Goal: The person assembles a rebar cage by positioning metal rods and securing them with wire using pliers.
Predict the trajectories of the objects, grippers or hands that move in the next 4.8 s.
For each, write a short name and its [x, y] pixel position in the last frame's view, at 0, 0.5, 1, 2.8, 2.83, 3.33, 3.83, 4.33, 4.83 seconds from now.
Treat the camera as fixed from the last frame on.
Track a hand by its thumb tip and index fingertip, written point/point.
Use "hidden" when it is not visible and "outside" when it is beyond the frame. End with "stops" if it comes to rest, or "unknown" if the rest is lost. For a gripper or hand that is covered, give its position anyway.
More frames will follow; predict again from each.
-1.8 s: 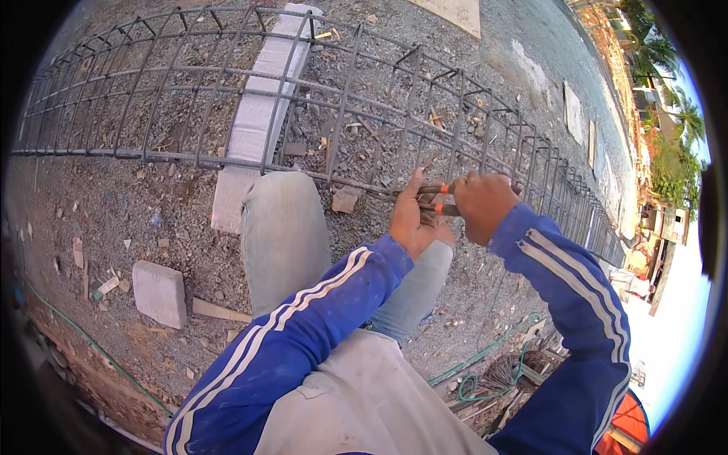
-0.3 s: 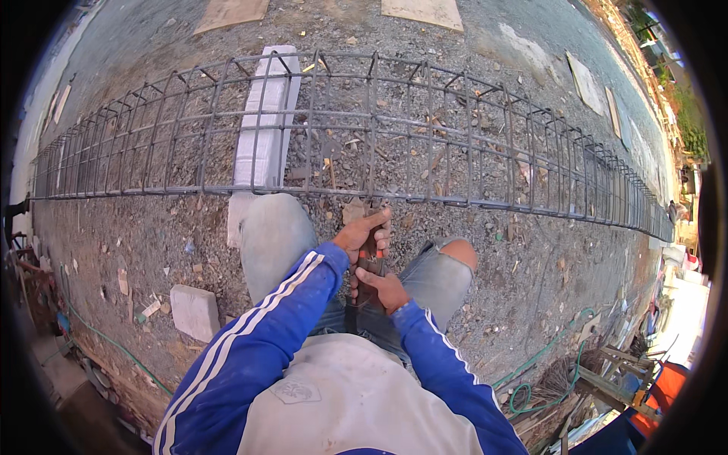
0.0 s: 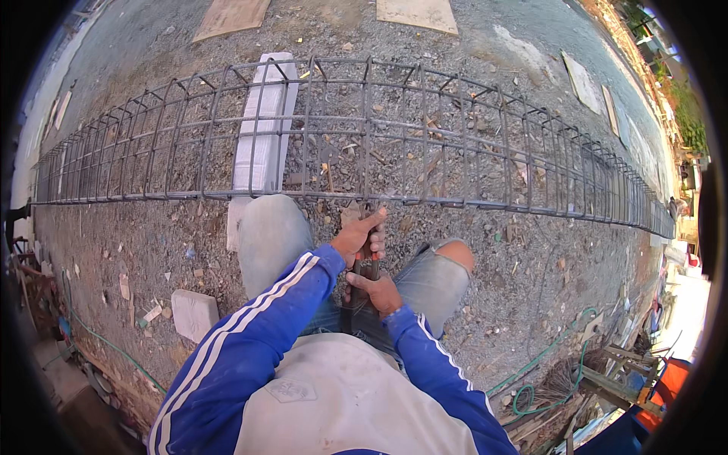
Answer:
pincer pliers with orange-banded handles: [366, 255] [405, 222] [413, 225] [387, 266] [381, 270] [346, 349] hidden hidden [688, 306]
left hand: [385, 212]/[378, 229] [391, 187]/[393, 195] [398, 191]/[405, 205] [389, 216]/[392, 238] [385, 217]/[390, 238] [313, 319]/[357, 318] unknown
right hand: [350, 278]/[354, 278] [448, 185]/[450, 190] [441, 255]/[449, 236] [377, 282]/[373, 284] [376, 281]/[372, 284] [340, 451]/[349, 447] unknown

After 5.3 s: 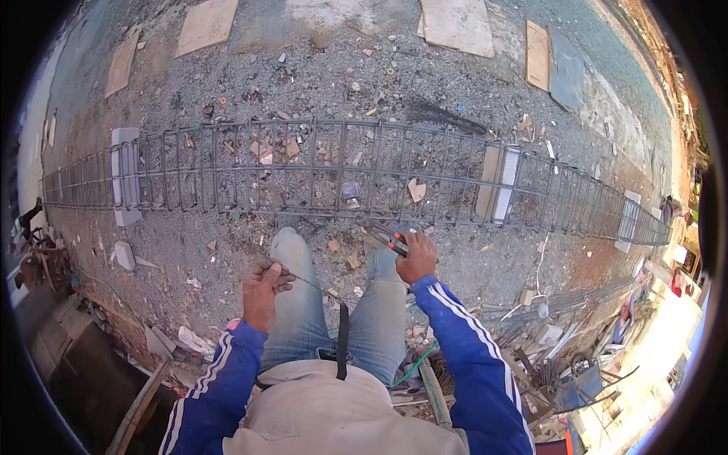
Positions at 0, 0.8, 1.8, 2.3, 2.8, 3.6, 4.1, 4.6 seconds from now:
pincer pliers with orange-banded handles: [392, 240] [352, 188] [417, 212] [414, 197] stops
thin piece of tie wire: [303, 281] [346, 252] [367, 248] hidden hidden [376, 187] stops
left hand: [277, 265]/[278, 264] [351, 253]/[351, 256] [371, 250]/[370, 253] [379, 186]/[375, 178] [370, 191]/[365, 180] [377, 188]/[371, 188] [374, 177]/[366, 182] [372, 178]/[364, 185]
right hand: [403, 257]/[405, 236] [367, 195]/[359, 179] [426, 217]/[425, 200] [421, 194]/[417, 188] [403, 173]/[400, 170] [385, 185]/[387, 185] [381, 185]/[380, 188] [375, 186]/[379, 190]

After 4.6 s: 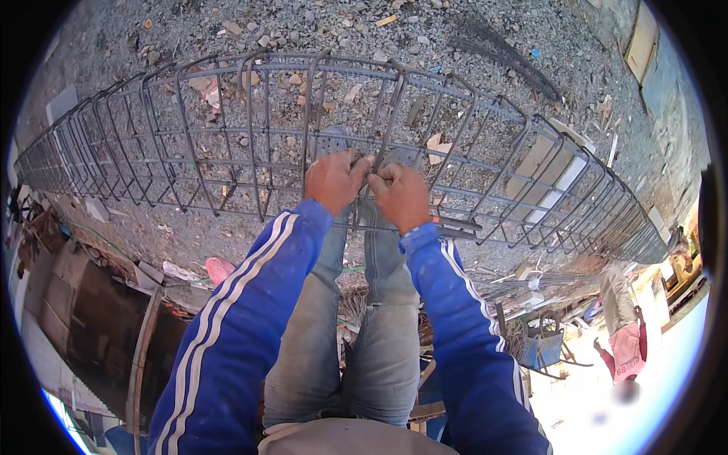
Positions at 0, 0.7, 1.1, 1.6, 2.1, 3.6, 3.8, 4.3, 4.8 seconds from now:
pincer pliers with orange-banded handles: [436, 224] [436, 224] [436, 224] [436, 224] [436, 224] [436, 224] [436, 224] [429, 229] [414, 198]
thin piece of tie wire: [372, 171] [373, 173] [368, 179] [380, 191] [376, 201] [360, 196] [375, 205] [382, 197] [385, 189]
left hand: [369, 166]/[353, 171] [363, 177]/[369, 165] [376, 155]/[374, 171] [374, 179]/[364, 177] [376, 196]/[364, 185] [324, 189]/[330, 191] [366, 210]/[374, 213] [380, 203]/[388, 207] [406, 194]/[422, 212]
right hand: [372, 180]/[379, 183] [371, 178]/[379, 184] [363, 186]/[384, 182] [382, 202]/[385, 199] [374, 214]/[378, 206] [397, 167]/[397, 171] [383, 221]/[382, 220] [436, 235]/[435, 216] [417, 210]/[426, 207]

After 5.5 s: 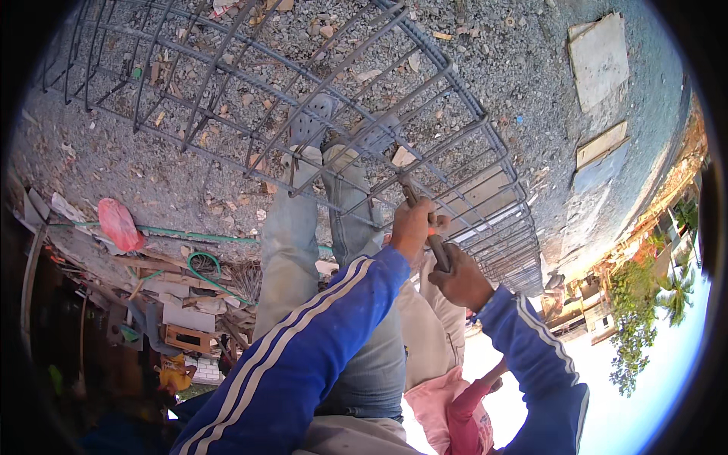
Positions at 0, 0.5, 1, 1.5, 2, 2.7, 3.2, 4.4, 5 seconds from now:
pincer pliers with orange-banded handles: [427, 221] [421, 232] [432, 223] [409, 238] [427, 229] [414, 228] [441, 220] [433, 228] [407, 227]
left hand: [431, 206]/[434, 210] [429, 205]/[420, 213] [423, 188]/[427, 196] [414, 200]/[421, 204] [429, 184]/[423, 207] [420, 204]/[414, 221] [422, 184]/[427, 199] [412, 185]/[424, 201] [411, 188]/[404, 203]
right hand: [430, 274]/[440, 249] [416, 276]/[408, 260] [427, 268]/[430, 256] [393, 272]/[392, 261] [426, 261]/[435, 242] [389, 273]/[390, 283] [440, 265]/[467, 239] [423, 278]/[429, 278] [401, 270]/[404, 255]

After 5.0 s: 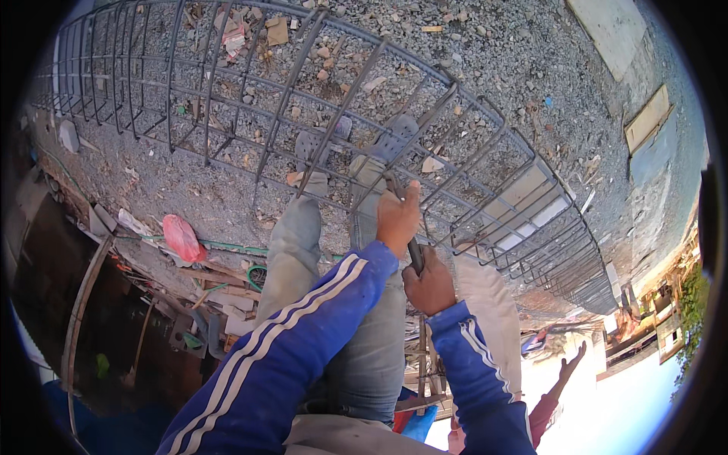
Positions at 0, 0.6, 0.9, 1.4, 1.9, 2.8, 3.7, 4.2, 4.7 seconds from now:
pincer pliers with orange-banded handles: [405, 222] [399, 229] [423, 223] [425, 223] [392, 253] [442, 222] stops
thin piece of tie wire: hidden hidden hidden hidden hidden [358, 249] [351, 221] [354, 212] [353, 208]
left hand: [413, 183]/[410, 200] [393, 186]/[406, 193] [392, 185]/[390, 188] [382, 188]/[381, 187] [350, 210]/[354, 208] [355, 228]/[363, 225] [339, 217]/[340, 210] [352, 188]/[355, 179] [356, 194]/[345, 196]
right hand: [406, 269]/[412, 254] [390, 262]/[390, 249] [426, 254]/[428, 248] [419, 250]/[437, 243] [383, 271]/[391, 259] [368, 251]/[377, 235] [361, 212]/[362, 212] [349, 209]/[353, 209] [344, 196]/[353, 202]

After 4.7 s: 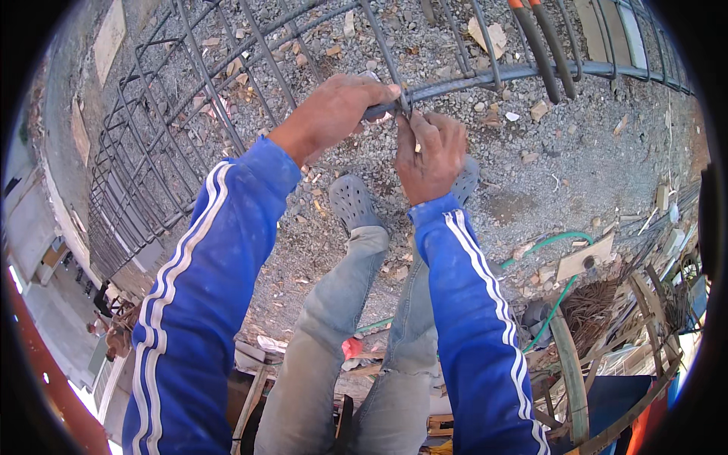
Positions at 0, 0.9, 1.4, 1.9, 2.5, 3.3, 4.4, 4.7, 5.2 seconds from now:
pincer pliers with orange-banded handles: [527, 7] [527, 7] [527, 7] [527, 7] [527, 7] [441, 224] [412, 211] [382, 140] [433, 202]
left hand: [391, 88]/[391, 113] [399, 127]/[385, 116] [398, 126]/[381, 116] [399, 119]/[386, 118] [388, 176]/[386, 158] [438, 170]/[442, 165] [442, 127]/[458, 150] [429, 91]/[432, 124] [447, 117]/[456, 151]
right hand: [401, 124]/[412, 115] [400, 135]/[388, 135] [401, 135]/[383, 134] [423, 130]/[424, 150] [510, 107]/[542, 72] [453, 270]/[447, 241] [434, 268]/[423, 267] [446, 204]/[412, 224] [441, 282]/[425, 280]

